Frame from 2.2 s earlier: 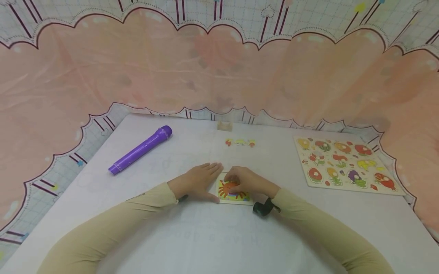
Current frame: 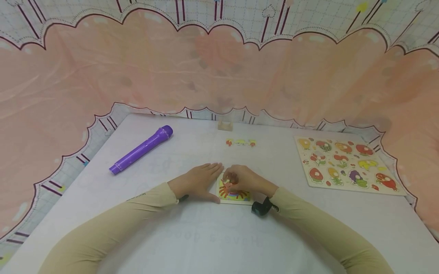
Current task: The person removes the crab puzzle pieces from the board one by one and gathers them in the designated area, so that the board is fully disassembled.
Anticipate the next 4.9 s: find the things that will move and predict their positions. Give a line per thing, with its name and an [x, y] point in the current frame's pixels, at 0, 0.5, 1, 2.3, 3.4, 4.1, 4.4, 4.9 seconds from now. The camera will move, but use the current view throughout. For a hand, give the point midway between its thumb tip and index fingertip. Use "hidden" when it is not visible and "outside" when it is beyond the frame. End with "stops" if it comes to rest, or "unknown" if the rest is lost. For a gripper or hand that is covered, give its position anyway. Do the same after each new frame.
orange and yellow crab puzzle piece: [226, 186] [226, 185] [226, 184] [230, 150] stops
right hand: [221, 186] [221, 186] [222, 186] [227, 152] [228, 151] [231, 150] [233, 166] [231, 185]

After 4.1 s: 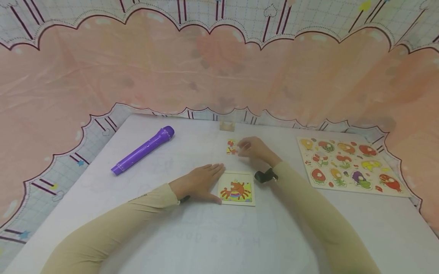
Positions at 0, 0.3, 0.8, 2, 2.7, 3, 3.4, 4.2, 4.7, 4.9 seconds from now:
right hand: [233, 151] [235, 166] [233, 185] [231, 186] [233, 185] [232, 185] [231, 186] [231, 185] [232, 184] [233, 182]

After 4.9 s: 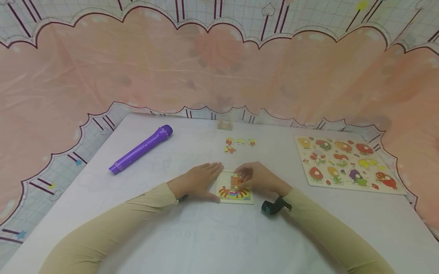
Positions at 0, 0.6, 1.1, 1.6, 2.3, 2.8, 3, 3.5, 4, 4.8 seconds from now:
orange crab body puzzle piece: [236, 181] [246, 156] [243, 150] stops
right hand: [231, 180] [241, 156] [240, 149] [239, 149] [240, 150] [242, 154] [242, 163] [239, 184] stops

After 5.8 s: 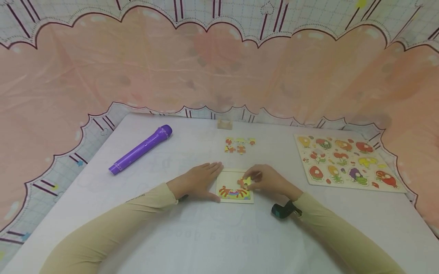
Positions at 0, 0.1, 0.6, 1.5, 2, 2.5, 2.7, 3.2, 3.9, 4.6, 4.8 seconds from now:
yellow and orange crab puzzle piece: [245, 182] [247, 179] [258, 161] [253, 150] stops
right hand: [242, 183] [243, 181] [254, 163] [251, 151] [252, 150] [252, 150] [252, 150] [237, 168] [220, 191] stops

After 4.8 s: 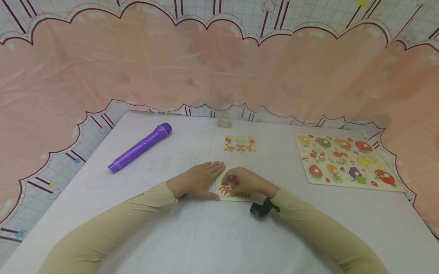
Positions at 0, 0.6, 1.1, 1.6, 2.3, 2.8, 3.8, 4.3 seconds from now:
striped crab legs puzzle piece: [224, 190] [224, 190] [224, 189] [225, 187] [233, 159] [229, 156] stops
right hand: [221, 189] [221, 190] [220, 190] [222, 188] [230, 159] [227, 156] [229, 158] [233, 187]

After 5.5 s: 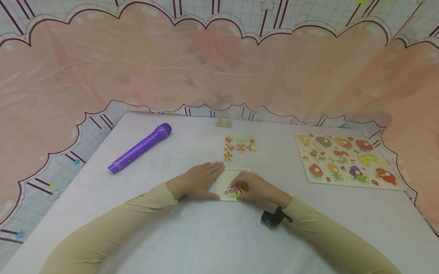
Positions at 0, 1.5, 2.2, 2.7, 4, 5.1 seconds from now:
purple and blue crab puzzle piece: [233, 192] [233, 190] [244, 159] [240, 157] stops
right hand: [229, 193] [232, 190] [242, 159] [239, 158] [244, 171] [240, 191]

